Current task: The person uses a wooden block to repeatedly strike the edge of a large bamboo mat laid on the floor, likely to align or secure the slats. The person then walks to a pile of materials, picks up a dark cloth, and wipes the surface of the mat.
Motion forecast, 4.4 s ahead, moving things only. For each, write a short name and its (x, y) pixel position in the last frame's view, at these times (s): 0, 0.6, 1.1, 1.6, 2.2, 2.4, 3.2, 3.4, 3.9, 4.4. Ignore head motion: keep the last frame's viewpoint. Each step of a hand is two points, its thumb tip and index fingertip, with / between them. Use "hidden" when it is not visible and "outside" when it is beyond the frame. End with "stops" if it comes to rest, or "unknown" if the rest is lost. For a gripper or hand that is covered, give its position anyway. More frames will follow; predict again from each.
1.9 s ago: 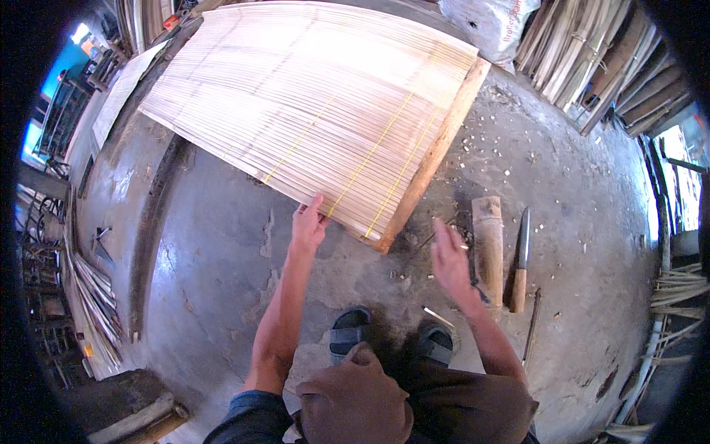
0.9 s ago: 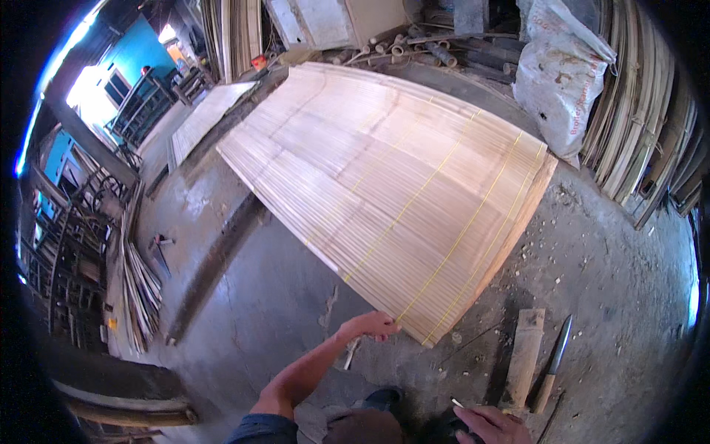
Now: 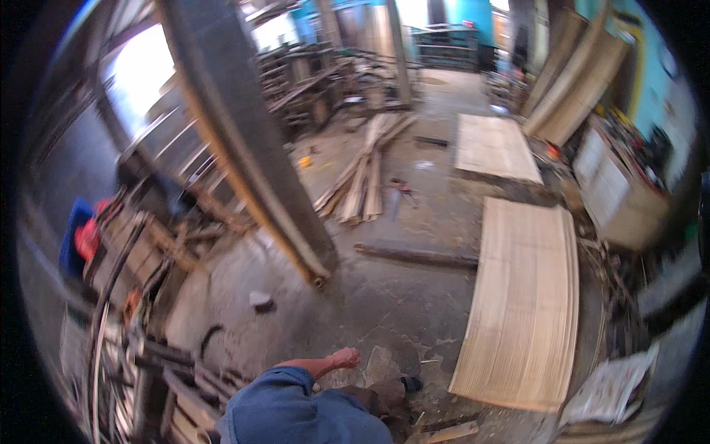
left hand: (355, 363)/(352, 363) (351, 408)/(351, 410) (326, 361)/(328, 364) (338, 401)/(341, 404) (353, 394)/(356, 395) (332, 390)/(336, 391) (255, 374)/(260, 378) (259, 369)/(267, 375) (208, 345)/(215, 351) (120, 331)/(129, 328)
right hand: (407, 411)/(411, 407) (386, 367)/(388, 364) (370, 337)/(372, 337) (383, 298)/(385, 300) (385, 307)/(386, 306) (374, 308)/(376, 305) (278, 280)/(282, 279) (245, 278)/(249, 279) (207, 280)/(211, 280) (189, 273)/(192, 272)

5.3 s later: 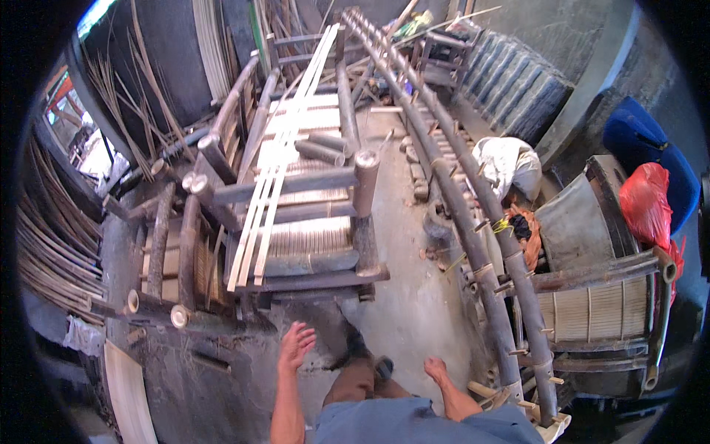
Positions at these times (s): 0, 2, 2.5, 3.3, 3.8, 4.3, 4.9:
dark cloth: (519, 226) (532, 226) (542, 230) (463, 276) (395, 322) (392, 316) (348, 353)
right hand: (433, 361)/(434, 364) (535, 238)/(537, 234) (549, 239)/(554, 235) (466, 303)/(470, 296) (394, 355)/(393, 350) (407, 337)/(406, 334) (386, 328)/(381, 331)

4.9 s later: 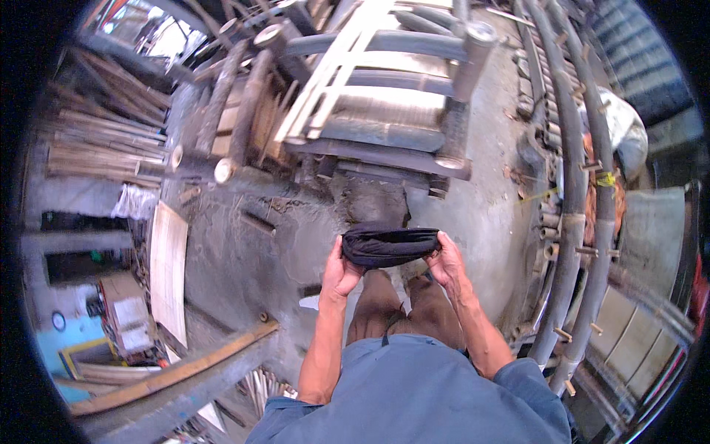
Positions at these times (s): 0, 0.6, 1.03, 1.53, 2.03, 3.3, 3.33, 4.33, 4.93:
dark cloth: (389, 245) (272, 265) (279, 249) (304, 211) (216, 236) (155, 254) (155, 253) (155, 276) (174, 287)
left hand: (339, 237)/(357, 234) (265, 267)/(273, 263) (257, 317)/(259, 318) (233, 310)/(236, 309) (220, 318)/(225, 317) (172, 318)/(176, 316) (170, 317)/(174, 315) (171, 329)/(173, 329) (193, 317)/(196, 318)
right hand: (440, 231)/(433, 231) (264, 261)/(267, 260) (267, 242)/(278, 243) (294, 208)/(302, 209) (209, 237)/(215, 226) (151, 256)/(155, 250) (151, 255)/(155, 249) (153, 276)/(153, 268) (174, 291)/(174, 288)

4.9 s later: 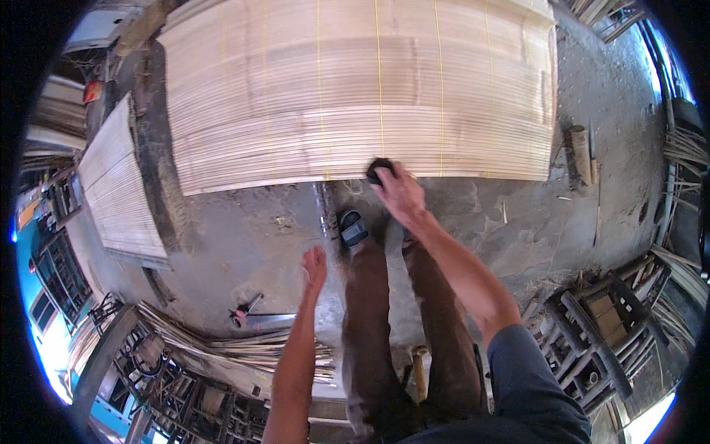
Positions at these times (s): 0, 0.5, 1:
dark cloth: (380, 171) (382, 152) (364, 110)
left hand: (319, 248)/(320, 250) (300, 165)/(283, 154) (305, 165)/(288, 154)
right hand: (375, 187)/(378, 170) (403, 158)/(400, 151) (364, 128)/(366, 115)

